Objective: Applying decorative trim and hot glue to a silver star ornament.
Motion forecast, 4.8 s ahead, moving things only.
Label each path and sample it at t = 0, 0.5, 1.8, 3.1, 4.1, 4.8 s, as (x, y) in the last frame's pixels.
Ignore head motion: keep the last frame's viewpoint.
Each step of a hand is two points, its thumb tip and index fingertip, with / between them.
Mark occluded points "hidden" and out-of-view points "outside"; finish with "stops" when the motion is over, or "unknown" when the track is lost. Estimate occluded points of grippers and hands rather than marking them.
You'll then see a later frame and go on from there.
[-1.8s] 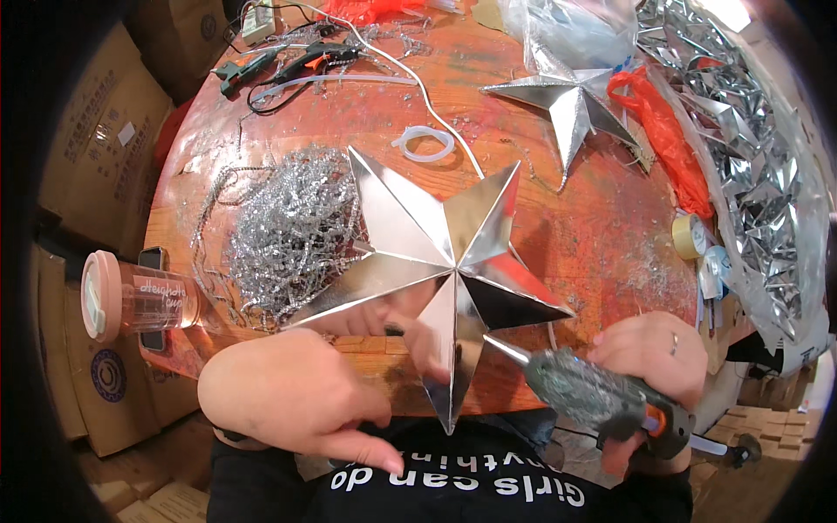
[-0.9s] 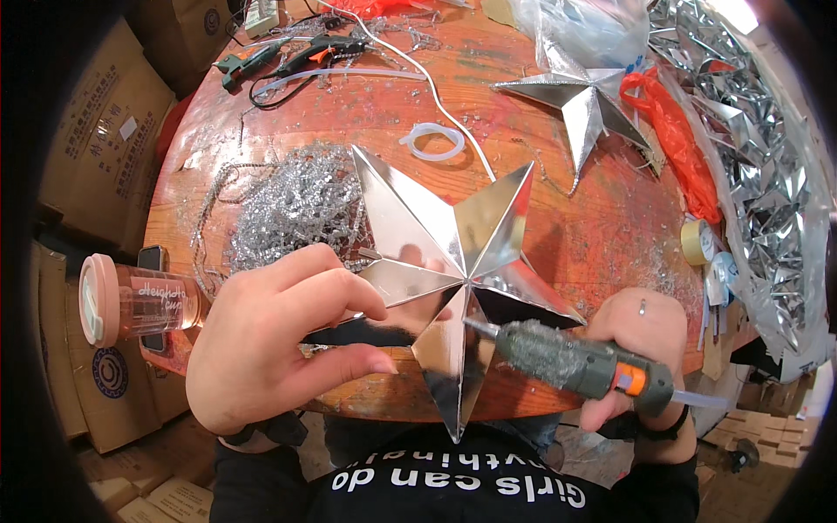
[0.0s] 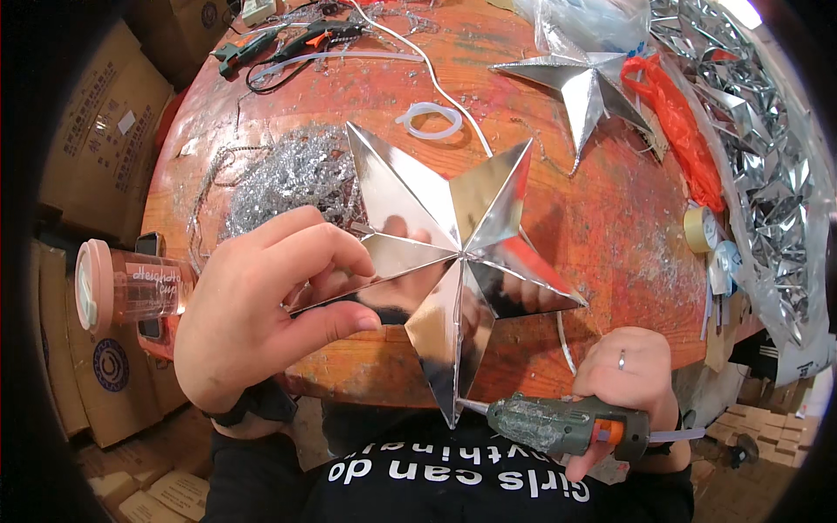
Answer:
dark green hot glue gun: (565, 426) (606, 446) (642, 275) stops
silver beaded trim strand: hidden hidden hidden (491, 277) (540, 283) (516, 273)
silver beaded trim strand: hidden hidden hidden (487, 220) (556, 266) (556, 266)
left hand: (368, 324)/(355, 273) (270, 251)/(267, 243) unknown
right hand: (553, 470)/(593, 402) (605, 481)/(619, 410) unknown

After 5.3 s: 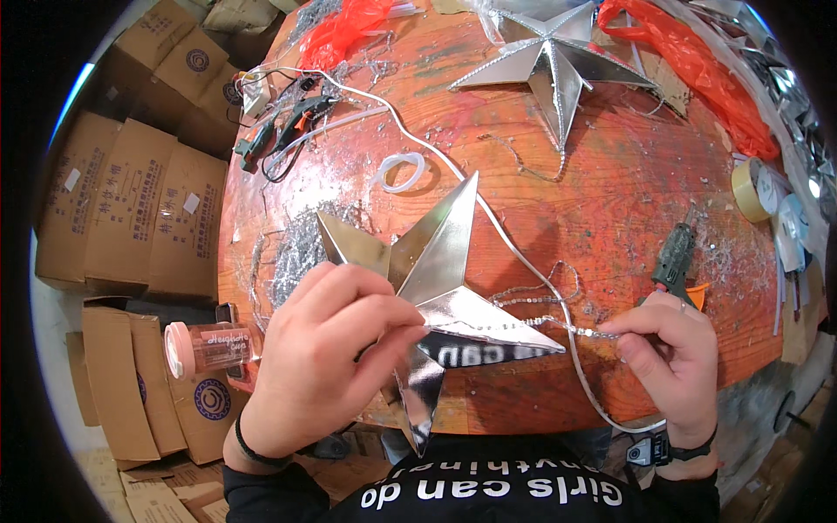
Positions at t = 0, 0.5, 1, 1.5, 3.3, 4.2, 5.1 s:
silver beaded trim strand: (504, 326) (486, 342) (478, 340) (479, 342) (493, 264) stops
silver beaded trim strand: (539, 295) (539, 295) (539, 295) (539, 295) (523, 276) (470, 437) (470, 380)
left hand: (399, 335)/(402, 322) (385, 328)/(369, 328) (382, 316)/(372, 303) (379, 317)/(369, 311) (279, 323)/(280, 291) (416, 445)/(409, 433) (361, 370)/(356, 372)
right hand: (613, 345)/(613, 332) (588, 370)/(600, 368) (580, 367)/(589, 368) (574, 358)/(583, 363) (556, 282)/(550, 275) (535, 464)/(514, 466) (558, 413)/(547, 346)

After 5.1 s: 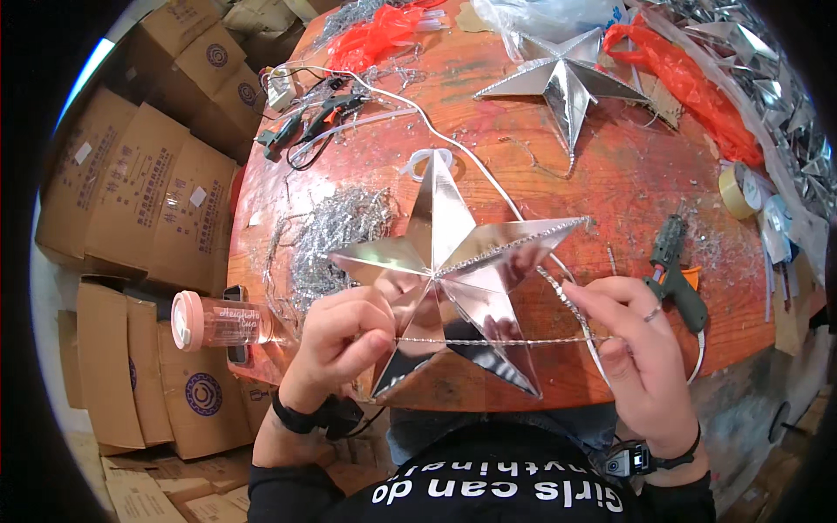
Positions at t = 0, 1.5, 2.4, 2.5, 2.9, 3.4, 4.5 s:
silver beaded trim strand: (497, 341) (486, 358) (481, 355) (481, 356) (480, 358) (497, 348) (497, 348)
left hand: (391, 333)/(384, 337) (428, 291)/(407, 272) (430, 284)/(406, 269) (431, 283)/(407, 269) (434, 283)/(408, 271) (383, 248)/(398, 258) (400, 354)/(407, 361)
right hand: (586, 353)/(571, 298) (556, 446)/(569, 444) (548, 425)/(566, 432) (549, 436)/(567, 438) (544, 435)/(562, 430) (563, 443)/(575, 391) (622, 334)/(652, 264)

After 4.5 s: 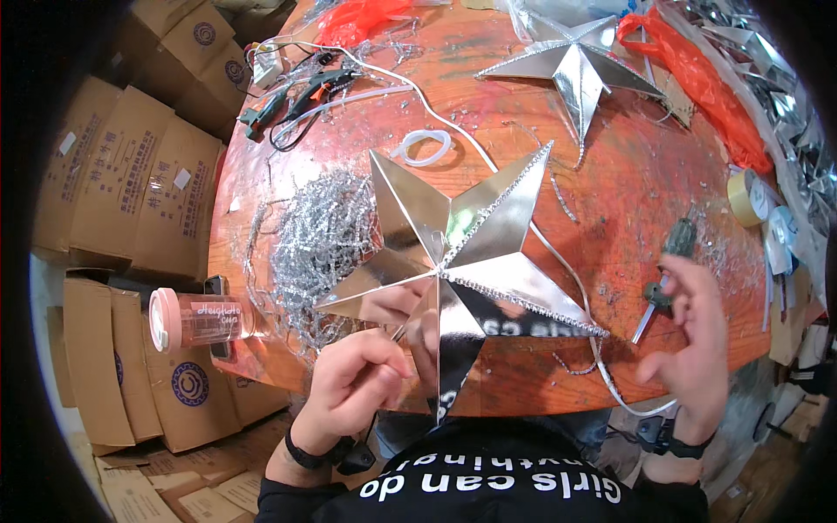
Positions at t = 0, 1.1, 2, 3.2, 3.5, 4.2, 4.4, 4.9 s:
large silver star ornament: (439, 271) (450, 274) (574, 204) (437, 248) (411, 282) stops
dark green hot glue gun: (675, 258) (675, 258) (675, 258) (675, 258) (675, 258) (675, 258) (679, 272) (720, 272)
left hand: (390, 362)/(398, 369) (354, 332)/(343, 327) (349, 313)/(331, 305) (294, 293)/(295, 282) (336, 336)/(317, 334) (280, 320)/(278, 312) (285, 323)/(272, 311) (296, 313)/(272, 290)
right hand: (629, 347)/(664, 272) (482, 270)/(485, 263) (792, 236)/(779, 263) (522, 354)/(511, 320) (562, 337)/(567, 312) (703, 298)/(717, 281) (670, 310)/(700, 267) (697, 313)/(717, 263)

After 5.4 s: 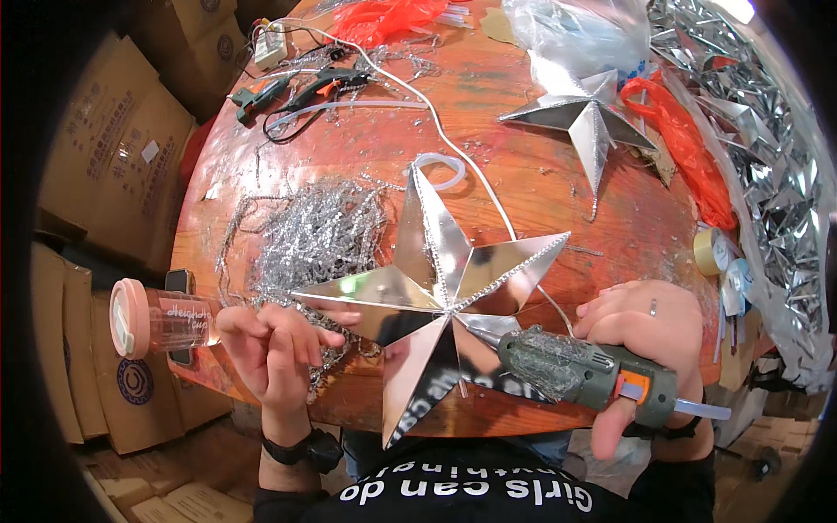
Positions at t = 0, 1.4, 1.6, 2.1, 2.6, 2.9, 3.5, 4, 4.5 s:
large silver star ornament: (449, 311) (445, 312) (443, 310) (435, 305) (434, 303) (442, 295) (459, 311) (455, 310) (454, 306)
dark green hot glue gun: (582, 371) (601, 392) (601, 402) (622, 408) (635, 420) (585, 409) (550, 375) (554, 350) (566, 407)
left hand: (284, 323)/(260, 320) (268, 316)/(258, 294) (266, 315)/(258, 297) (253, 320)/(248, 313) (316, 322)/(283, 279) (359, 383)/(332, 347) (362, 378)/(339, 339) (357, 375)/(337, 339) (355, 372)/(335, 338)
right hand: (577, 462)/(603, 342) (602, 392)/(613, 371) (605, 400)/(616, 377) (623, 408)/(633, 388) (623, 426)/(641, 399) (570, 488)/(598, 377) (567, 396)/(594, 354) (575, 366)/(596, 334) (567, 456)/(597, 385)

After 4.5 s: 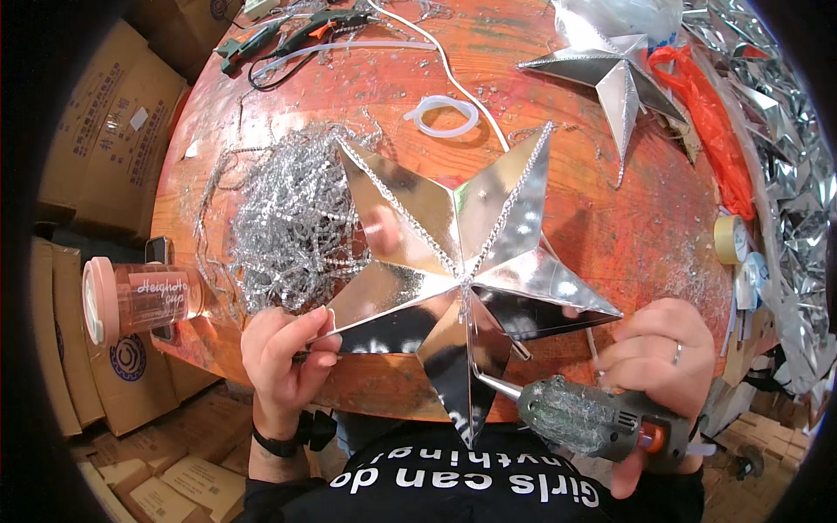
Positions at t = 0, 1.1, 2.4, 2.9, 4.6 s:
large silver star ornament: (464, 280) (447, 270) stops
dark green hot glue gun: (599, 421) (661, 446) hidden hidden (688, 289)
silver beaded trim strand: hidden hidden (727, 108) (592, 263) (556, 302)
left hand: (343, 350)/(320, 312) (268, 311)/(251, 278) (723, 150)/(680, 92) (441, 239)/(424, 238) (449, 281)/(437, 266)
right hand: (581, 460)/(621, 381) (653, 451)/(661, 398) unknown

